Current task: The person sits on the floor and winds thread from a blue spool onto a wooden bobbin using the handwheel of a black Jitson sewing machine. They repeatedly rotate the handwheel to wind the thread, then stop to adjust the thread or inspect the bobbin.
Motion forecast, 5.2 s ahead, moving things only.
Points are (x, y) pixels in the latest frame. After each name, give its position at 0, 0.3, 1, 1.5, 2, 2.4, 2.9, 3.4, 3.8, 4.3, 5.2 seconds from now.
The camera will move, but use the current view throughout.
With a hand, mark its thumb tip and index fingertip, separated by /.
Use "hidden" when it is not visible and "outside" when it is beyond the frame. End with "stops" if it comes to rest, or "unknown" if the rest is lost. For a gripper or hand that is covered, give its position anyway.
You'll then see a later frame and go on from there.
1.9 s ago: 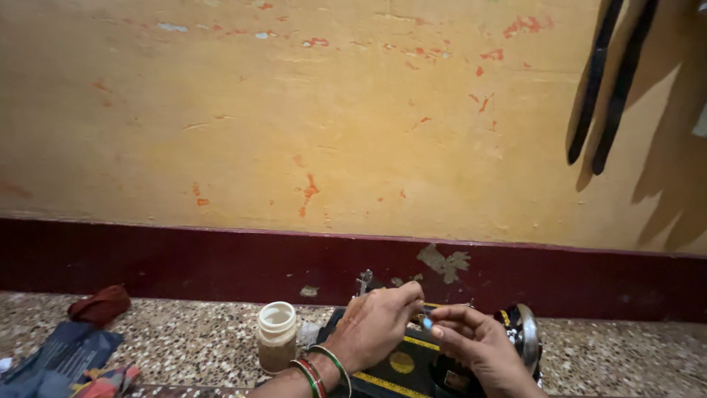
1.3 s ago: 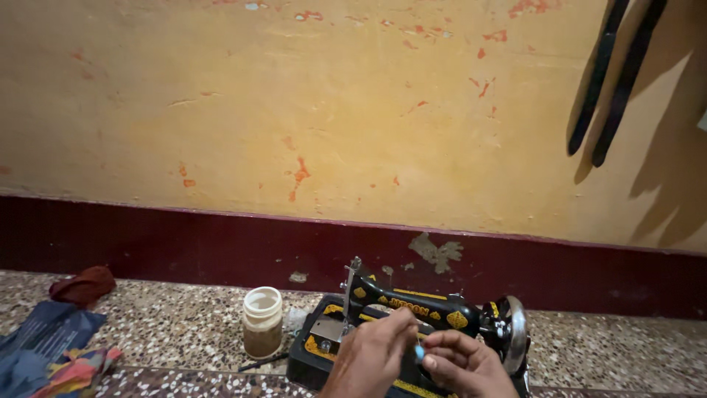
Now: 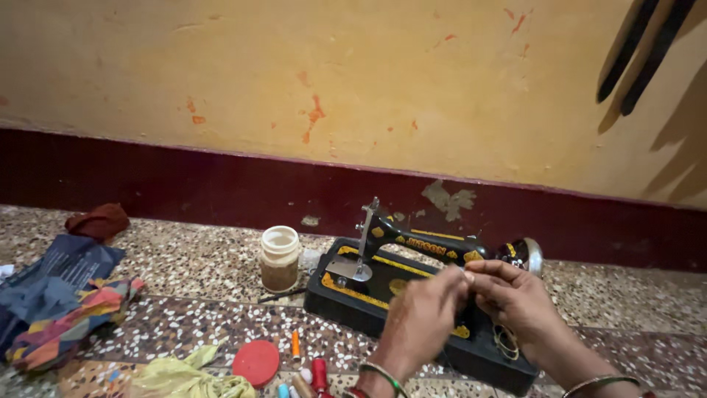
small bobbin with blue thread: (466, 273) (465, 261) (473, 256) (478, 261) (473, 273) (467, 277) (464, 272) (468, 267) (458, 283) (462, 271) (463, 275)
left hand: (454, 286)/(460, 294) (455, 286)/(459, 290) (473, 283)/(471, 284) (468, 272)/(472, 271) (465, 284)/(466, 289) (457, 289)/(460, 294) (455, 294)/(458, 302) (461, 305)/(467, 312) (448, 280)/(450, 290) (454, 291)/(455, 299) (445, 293)/(452, 298)
right hand: (476, 275)/(472, 269) (482, 263)/(476, 256) (488, 259)/(483, 256) (484, 274)/(474, 268) (486, 279)/(477, 269) (482, 287)/(475, 272) (479, 288)/(478, 268) (481, 280)/(478, 263) (474, 293)/(471, 275) (477, 282)/(475, 267) (477, 286)/(473, 269)

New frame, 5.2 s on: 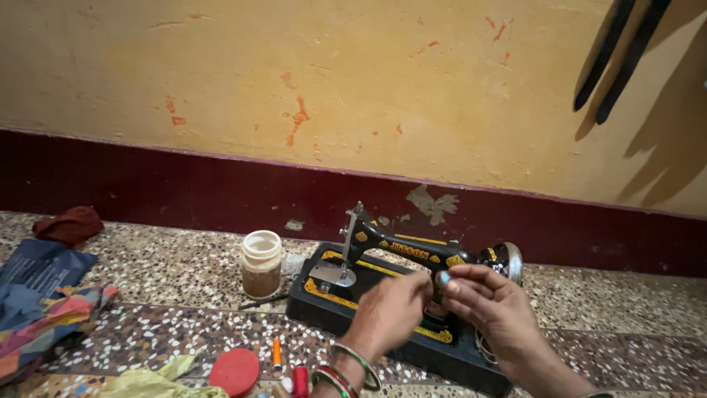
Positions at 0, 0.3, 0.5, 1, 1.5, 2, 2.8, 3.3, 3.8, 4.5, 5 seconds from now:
small bobbin with blue thread: (443, 279) (439, 292) (442, 281) (437, 287) (427, 301) (426, 306) (446, 292) (432, 309) (437, 307) stops
left hand: (425, 298)/(433, 302) (431, 282)/(432, 296) (423, 293)/(427, 305) (424, 306)/(427, 312) (414, 299)/(417, 308) (412, 304)/(417, 308) (406, 319)/(413, 322) (431, 289)/(436, 296) (436, 297)/(435, 309) (421, 302)/(423, 313) (420, 306)/(426, 312)
right hand: (457, 289)/(453, 273) (452, 295)/(448, 280) (456, 288)/(451, 277) (451, 289)/(444, 282) (441, 304)/(434, 298) (442, 305)/(432, 300) (461, 295)/(449, 285) (445, 318)/(439, 306) (449, 311)/(439, 300) (450, 310)/(440, 304) (449, 305)/(440, 303)

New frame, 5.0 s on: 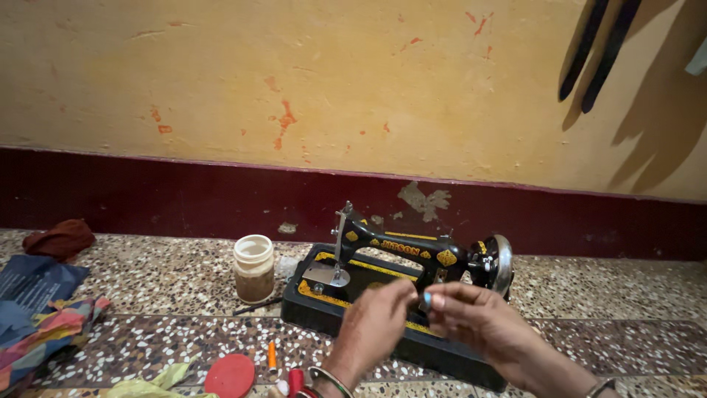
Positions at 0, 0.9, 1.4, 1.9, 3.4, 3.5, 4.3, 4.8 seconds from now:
small bobbin with blue thread: (425, 298) (436, 299) (440, 293) (434, 311) (443, 286) (443, 281) (433, 305) (438, 302)
left hand: (410, 301)/(417, 307) (435, 321)/(439, 325) (437, 318)/(442, 321) (421, 291)/(420, 305) (422, 296)/(427, 302) (432, 311)/(439, 316) (423, 288)/(426, 302) (423, 294)/(427, 302)
right hand: (438, 298)/(430, 297) (450, 302)/(439, 300) (455, 294)/(444, 296) (446, 302)/(439, 304) (457, 287)/(446, 286) (456, 286)/(447, 287) (448, 302)/(439, 301) (453, 300)/(445, 300)

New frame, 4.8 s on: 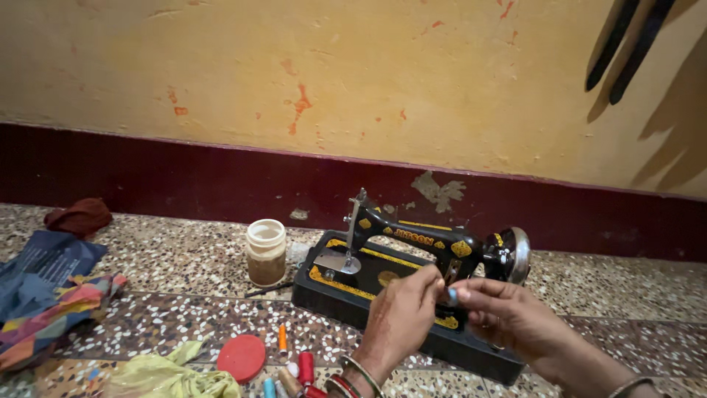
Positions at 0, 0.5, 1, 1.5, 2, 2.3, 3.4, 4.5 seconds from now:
small bobbin with blue thread: (451, 294) (452, 289) (458, 277) (450, 287) (473, 284) (467, 278) (474, 251) (443, 260)
left hand: (436, 285)/(440, 293) (437, 281)/(440, 292) (441, 283)/(443, 294) (436, 293)/(442, 301) (474, 330)/(476, 327) (458, 316)/(462, 311) (448, 269)/(447, 232) (428, 217)/(427, 217)
right hand: (466, 292)/(457, 292) (467, 289)/(458, 289) (474, 278)/(464, 280) (466, 291)/(456, 286) (487, 291)/(477, 279) (483, 285)/(476, 269) (482, 260)/(479, 244) (452, 263)/(447, 254)

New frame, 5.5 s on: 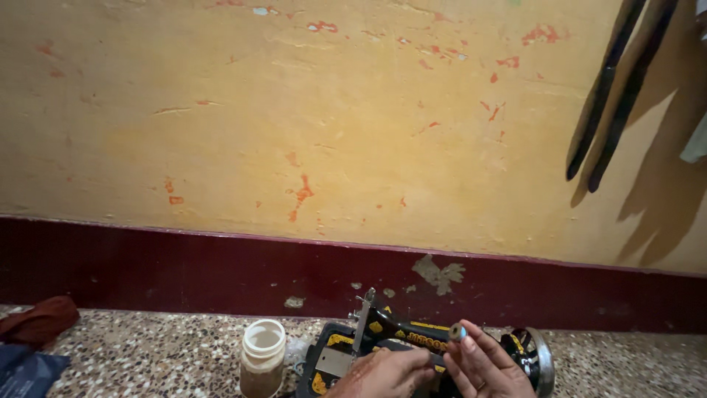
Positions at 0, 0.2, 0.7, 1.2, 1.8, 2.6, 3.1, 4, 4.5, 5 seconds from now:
small bobbin with blue thread: (458, 332) (451, 334) (441, 339) (438, 340) (436, 342) (453, 327) (453, 331) (465, 324) (440, 342) (445, 337)
left hand: (425, 371)/(419, 367) (433, 376)/(428, 371) (422, 353)/(427, 349) (432, 367)/(436, 362) (427, 366)/(423, 371) (435, 351)/(441, 348) (439, 352)/(441, 353) (447, 367)/(449, 364) (426, 341)/(428, 343) (422, 343)/(422, 347)
right hand: (473, 347)/(466, 329) (461, 344)/(456, 328) (449, 348)/(446, 334) (452, 350)/(447, 333) (448, 355)/(444, 340) (463, 340)/(457, 327) (467, 338)/(457, 325) (482, 332)/(469, 326) (460, 347)/(446, 341) (464, 344)/(452, 336)

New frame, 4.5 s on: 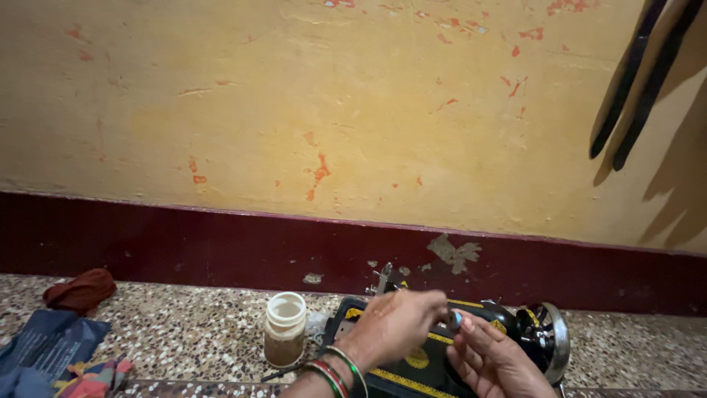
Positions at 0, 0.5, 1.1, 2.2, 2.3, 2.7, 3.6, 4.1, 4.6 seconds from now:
small bobbin with blue thread: (454, 318) (459, 313) (473, 311) (454, 321) (463, 312) (464, 309) (500, 317) (464, 309) (469, 308)
left hand: (441, 313)/(443, 316) (437, 315)/(437, 319) (444, 337)/(449, 337) (448, 307)/(450, 313) (445, 310)/(447, 315) (451, 299)/(451, 306) (478, 327)/(486, 329) (456, 325)/(463, 324) (454, 325)/(465, 324)
right hand: (474, 323)/(460, 317) (477, 320)/(465, 313) (485, 318)/(475, 313) (472, 323)/(461, 322) (482, 318)/(469, 320) (482, 315)/(466, 313) (493, 318)/(480, 323) (484, 314)/(471, 313) (485, 313)/(474, 312)

